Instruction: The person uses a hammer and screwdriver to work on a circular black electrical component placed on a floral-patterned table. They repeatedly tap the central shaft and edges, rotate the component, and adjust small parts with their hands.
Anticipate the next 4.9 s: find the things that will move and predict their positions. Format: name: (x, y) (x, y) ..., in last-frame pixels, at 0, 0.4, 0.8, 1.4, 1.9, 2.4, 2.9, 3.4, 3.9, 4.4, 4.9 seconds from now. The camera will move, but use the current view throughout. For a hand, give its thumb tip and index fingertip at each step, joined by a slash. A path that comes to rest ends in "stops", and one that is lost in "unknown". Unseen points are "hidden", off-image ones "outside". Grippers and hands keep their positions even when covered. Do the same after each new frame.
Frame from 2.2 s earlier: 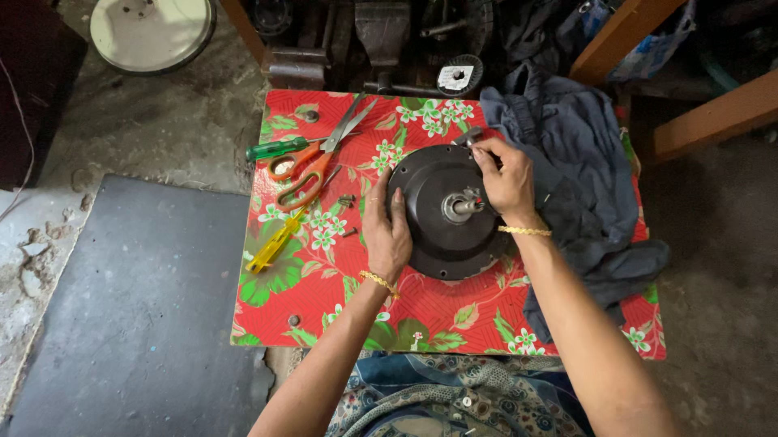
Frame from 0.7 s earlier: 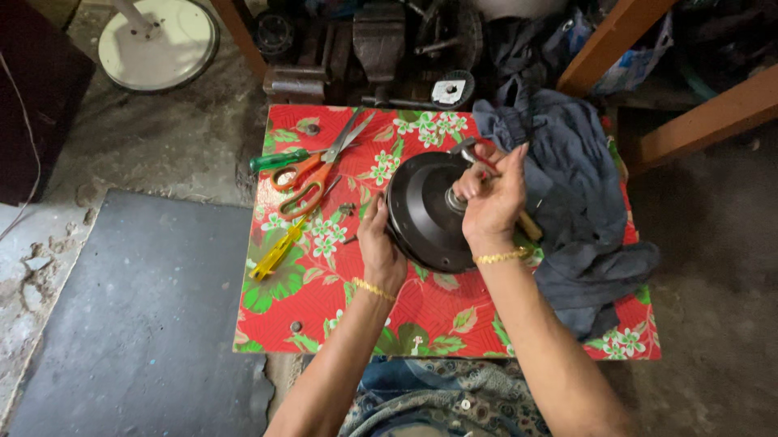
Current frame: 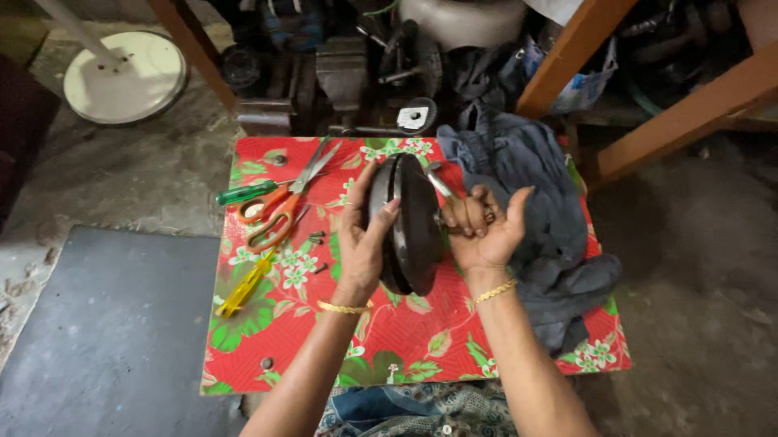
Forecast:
round black fan motor housing: (405, 225) (404, 230) (402, 231) (407, 236) (399, 242) (395, 240) (398, 237) (416, 258) stops
left hand: (395, 205)/(375, 163) (393, 214)/(375, 173) (373, 222)/(381, 171) (362, 251)/(401, 180) (365, 240)/(404, 188) (359, 232)/(395, 184) (357, 197)/(384, 173) (363, 191)/(375, 194) (359, 228)/(357, 211) (352, 238)/(350, 223) (354, 247)/(348, 228)
right hand: (538, 189)/(481, 196) (519, 197)/(471, 205) (461, 256)/(440, 250) (431, 249)/(464, 202) (390, 272)/(432, 197) (391, 265)/(436, 189) (395, 247)/(413, 172) (421, 217)/(431, 192) (440, 211)/(439, 196) (430, 215)/(434, 193) (428, 216)/(428, 194)

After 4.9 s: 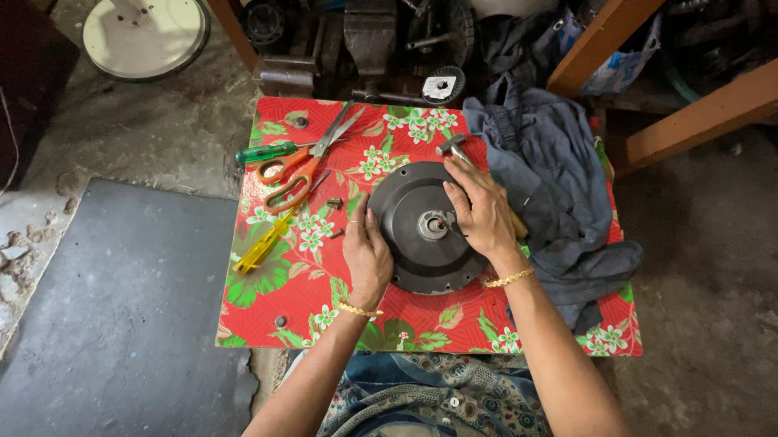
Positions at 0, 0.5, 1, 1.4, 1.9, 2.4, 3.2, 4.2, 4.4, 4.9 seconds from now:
small hammer with wooden handle: (470, 168) (470, 168) (470, 168) (470, 168) (470, 168) (470, 168) (482, 181) (555, 232) (543, 249) (540, 270)
left hand: (370, 213)/(365, 194) (373, 203)/(371, 184) (374, 200)/(372, 182) stops
right hand: (448, 184)/(449, 163) (458, 188)/(458, 166) (458, 188)/(461, 167) (455, 185)/(459, 165) (452, 181)/(456, 162) (459, 169)/(458, 166) (454, 166)/(460, 181) (511, 199)/(500, 216) (488, 219)/(503, 240) (482, 221)/(493, 224)

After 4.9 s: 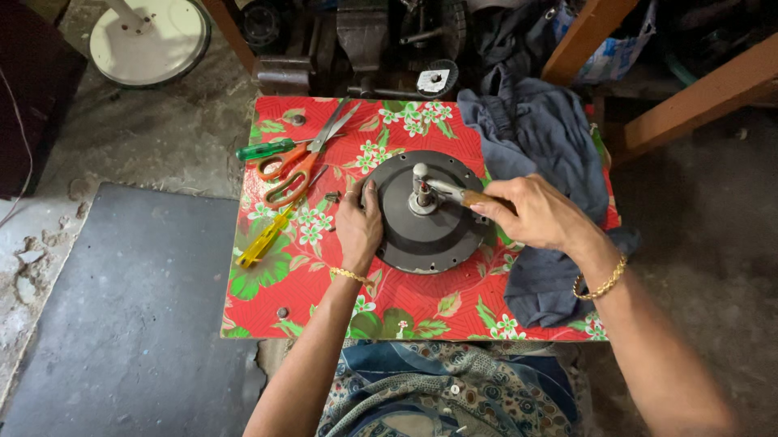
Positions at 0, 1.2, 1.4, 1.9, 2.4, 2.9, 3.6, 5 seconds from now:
small hammer with wooden handle: (477, 200) (484, 232) (478, 236) (457, 233) (493, 222) (492, 217) (496, 209) (479, 247)
right hand: (476, 206)/(488, 208) (474, 249)/(503, 238) (464, 251)/(492, 240) (446, 245)/(476, 242) (479, 226)/(504, 230) (476, 219)/(503, 229) (486, 211)/(509, 220) (469, 259)/(497, 263)

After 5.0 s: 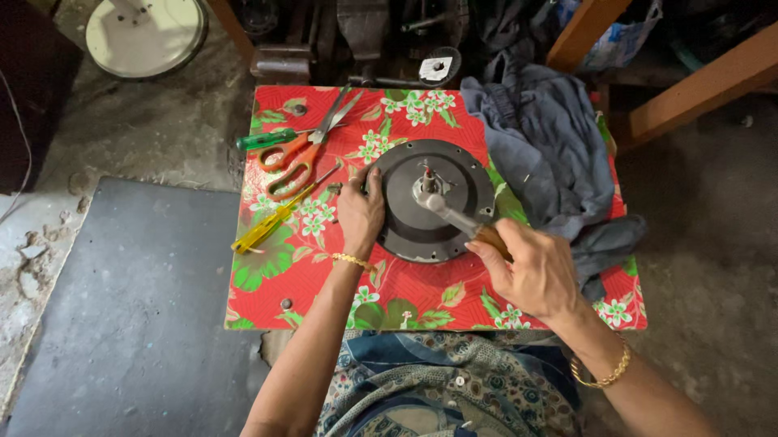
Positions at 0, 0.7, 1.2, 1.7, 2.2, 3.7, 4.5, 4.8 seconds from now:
small hammer with wooden handle: (481, 233) (510, 204) (486, 198) (519, 179) (530, 197) stops
left hand: (376, 172)/(371, 167) (376, 173)/(373, 168) (377, 171)/(374, 166) (377, 172)/(375, 164) (370, 171)/(367, 180) (367, 169)/(371, 193) (369, 169)/(371, 191) (371, 159)/(363, 183)
right hand: (472, 245)/(499, 250) (502, 204)/(520, 216) (473, 200)/(497, 207) (506, 174)/(522, 173) (461, 150)/(467, 160) (460, 146)/(467, 170) (467, 144)/(476, 165) (462, 145)/(482, 166)

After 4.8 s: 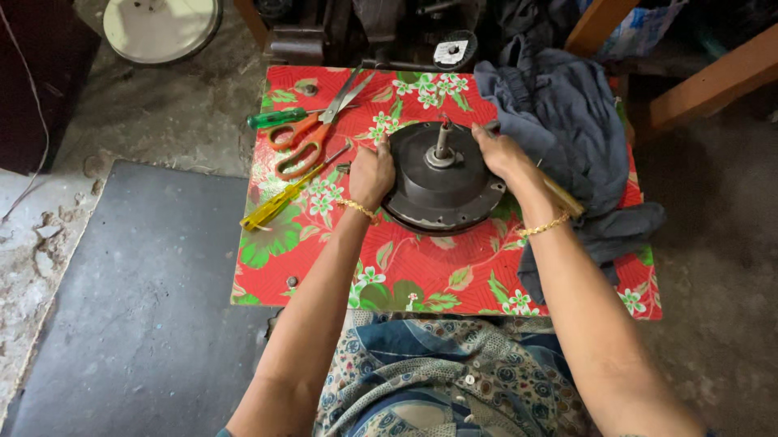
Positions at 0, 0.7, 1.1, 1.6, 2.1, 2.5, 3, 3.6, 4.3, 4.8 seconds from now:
round black fan motor housing: (441, 177) (436, 168) (432, 159) (436, 163) (440, 164) (442, 167) (443, 169) (446, 176) (445, 182) (441, 181)
left hand: (381, 138)/(373, 163) (392, 124)/(386, 127) (389, 123)/(387, 132) (383, 135)/(387, 150) (387, 129)/(398, 145) (388, 130)/(400, 148) (389, 135)/(389, 149) (391, 154)/(394, 143) (388, 154)/(385, 140) (386, 155)/(383, 155)
right hand: (473, 126)/(493, 149) (474, 118)/(481, 128) (469, 113)/(484, 123) (468, 116)/(478, 128) (471, 116)/(482, 131) (473, 119)/(481, 132) (470, 121)/(496, 134) (475, 121)/(489, 133) (467, 127)/(486, 145) (438, 138)/(469, 116)

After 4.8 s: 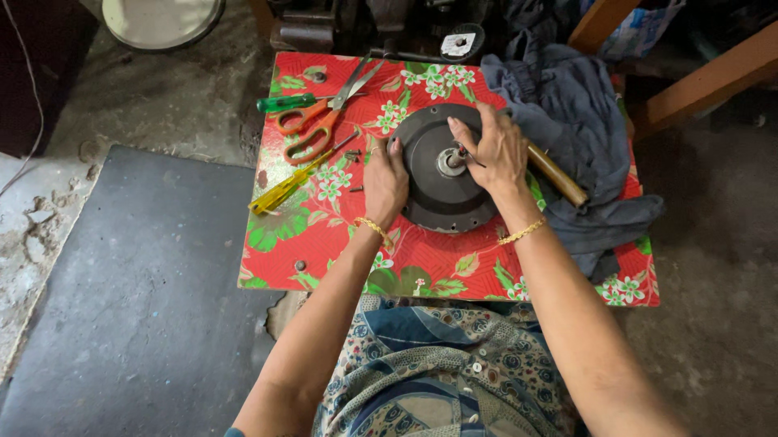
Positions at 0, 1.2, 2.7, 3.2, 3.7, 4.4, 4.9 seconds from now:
small hammer with wooden handle: (541, 161) (541, 161) (528, 137) (530, 184) (492, 204) (498, 202) (501, 185)
left hand: (395, 140)/(391, 140) (437, 148)/(378, 146) (431, 150)/(377, 148) (429, 147)/(390, 153) (432, 151)/(392, 151) (430, 147)/(389, 150) (432, 147)/(377, 142)
right hand: (450, 122)/(480, 102) (451, 122)/(481, 107) (523, 155)/(524, 145) (526, 191)/(536, 200) (482, 211)/(501, 212) (489, 214)/(511, 213) (491, 185)/(513, 196)

